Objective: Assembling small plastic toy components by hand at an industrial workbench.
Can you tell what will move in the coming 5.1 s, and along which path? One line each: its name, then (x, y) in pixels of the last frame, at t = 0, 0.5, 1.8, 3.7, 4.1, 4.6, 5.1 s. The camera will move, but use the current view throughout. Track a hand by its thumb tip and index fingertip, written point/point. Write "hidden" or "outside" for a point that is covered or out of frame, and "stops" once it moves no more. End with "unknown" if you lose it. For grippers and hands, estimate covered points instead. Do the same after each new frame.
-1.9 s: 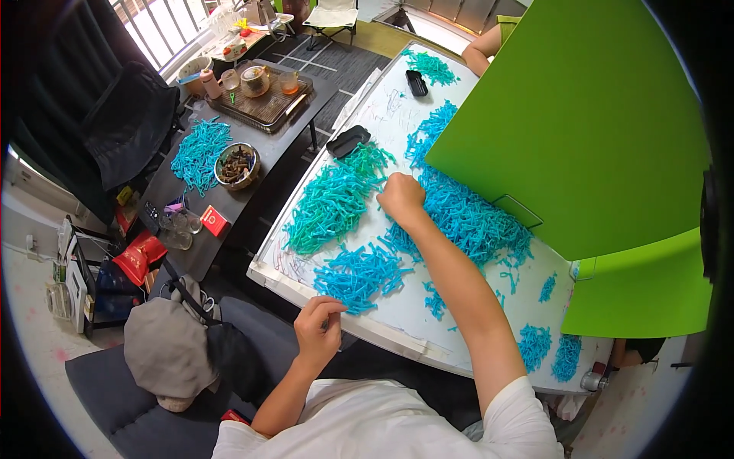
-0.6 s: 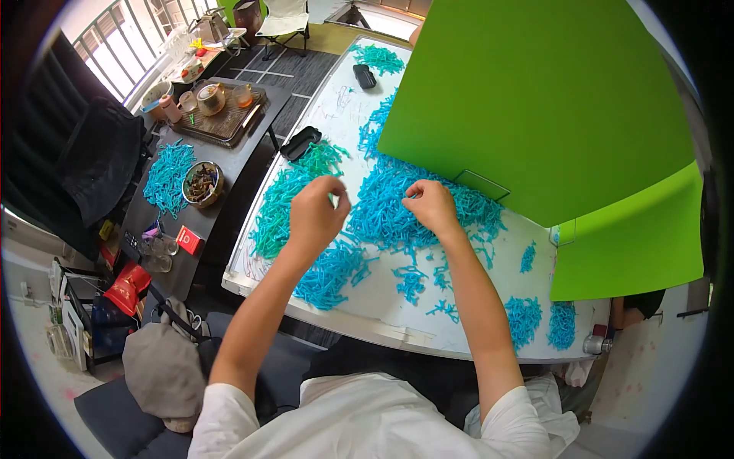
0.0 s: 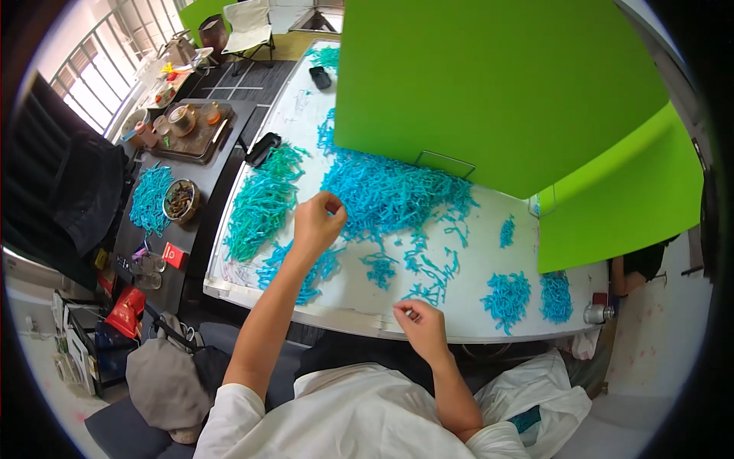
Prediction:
small bunch of teal plastic parts: hidden hidden hidden (447, 258) (465, 268) (449, 249) hidden
left hand: (341, 209)/(337, 207) (347, 216)/(346, 212) (346, 297)/(350, 294) stops
right hand: (399, 311)/(399, 306) (420, 329)/(420, 326) (433, 239)/(437, 238) (445, 247)/(449, 243) (466, 259)/(466, 252) (432, 247)/(434, 250) (425, 243)/(427, 246)

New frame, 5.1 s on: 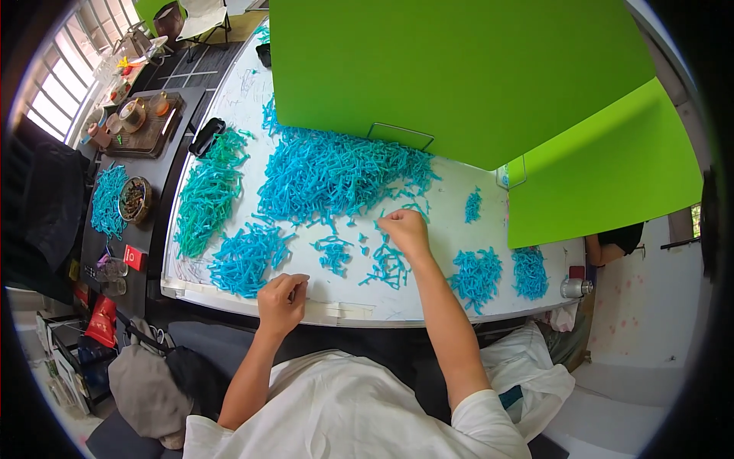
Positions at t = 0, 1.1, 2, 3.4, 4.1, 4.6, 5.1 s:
small bunch of teal plastic parts: hidden (383, 220) (361, 255) (436, 289) (428, 274) (422, 246) (443, 256)
left hand: (304, 284)/(306, 280) (304, 282)/(306, 278) (341, 262)/(338, 256) (315, 286)/(322, 282) (313, 291)/(321, 289) stops
right hand: (382, 221)/(385, 224) (362, 223)/(368, 216) (360, 259)/(368, 257) (444, 285)/(445, 286) (415, 269)/(416, 269) (406, 246)/(409, 245) (445, 240)/(436, 233)

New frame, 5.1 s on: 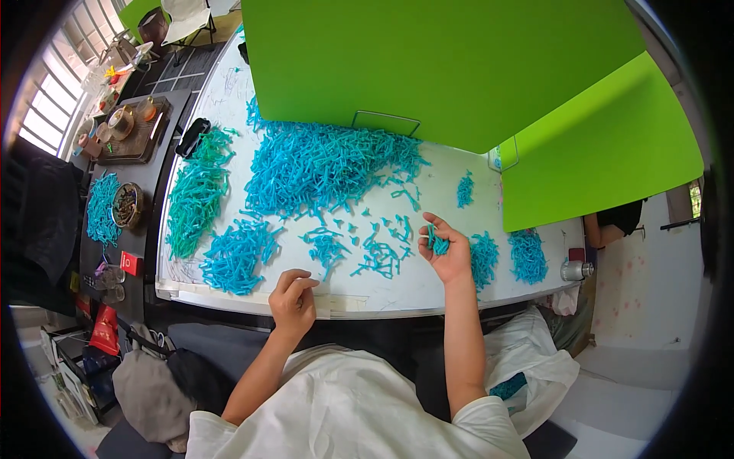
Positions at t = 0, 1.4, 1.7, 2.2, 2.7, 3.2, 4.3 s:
small bunch of teal plastic parts: (437, 242) (447, 210) (458, 210) (454, 209) (464, 216) (453, 218) (427, 219)
right hand: (437, 226)/(429, 220) (431, 212)/(434, 209) (442, 206)/(443, 211) (438, 205)/(442, 203) (460, 194)/(452, 197) (463, 199)/(450, 197) (466, 216)/(453, 208)

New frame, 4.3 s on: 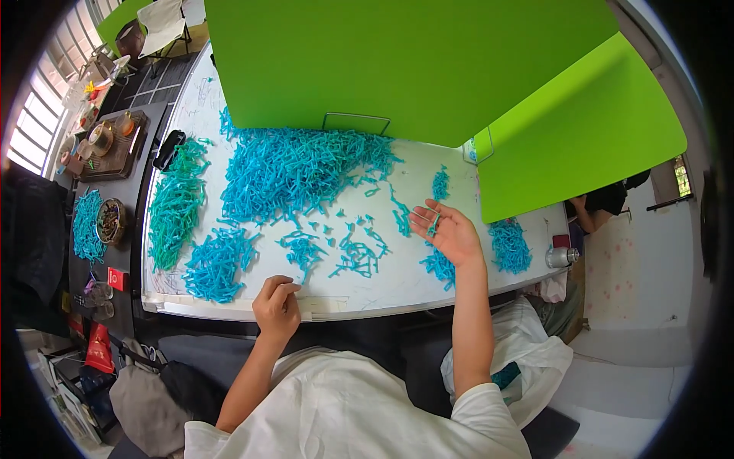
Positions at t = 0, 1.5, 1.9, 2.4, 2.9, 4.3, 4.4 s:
few teal plastic toy sticks: (372, 192) (372, 192) (375, 192) (386, 233) (398, 278) (345, 302) (343, 302)
left hand: (288, 290)/(296, 288) (289, 291)/(298, 288) (289, 291)/(297, 288) (290, 291)/(298, 289) (289, 291)/(297, 288) (339, 309)/(340, 303) (337, 310)/(339, 305)
right hand: (441, 210)/(428, 203) (388, 238)/(395, 237) (378, 196)/(378, 189) (407, 237)/(406, 228) (420, 258)/(402, 260) (359, 281)/(335, 279) (356, 282)/(332, 280)

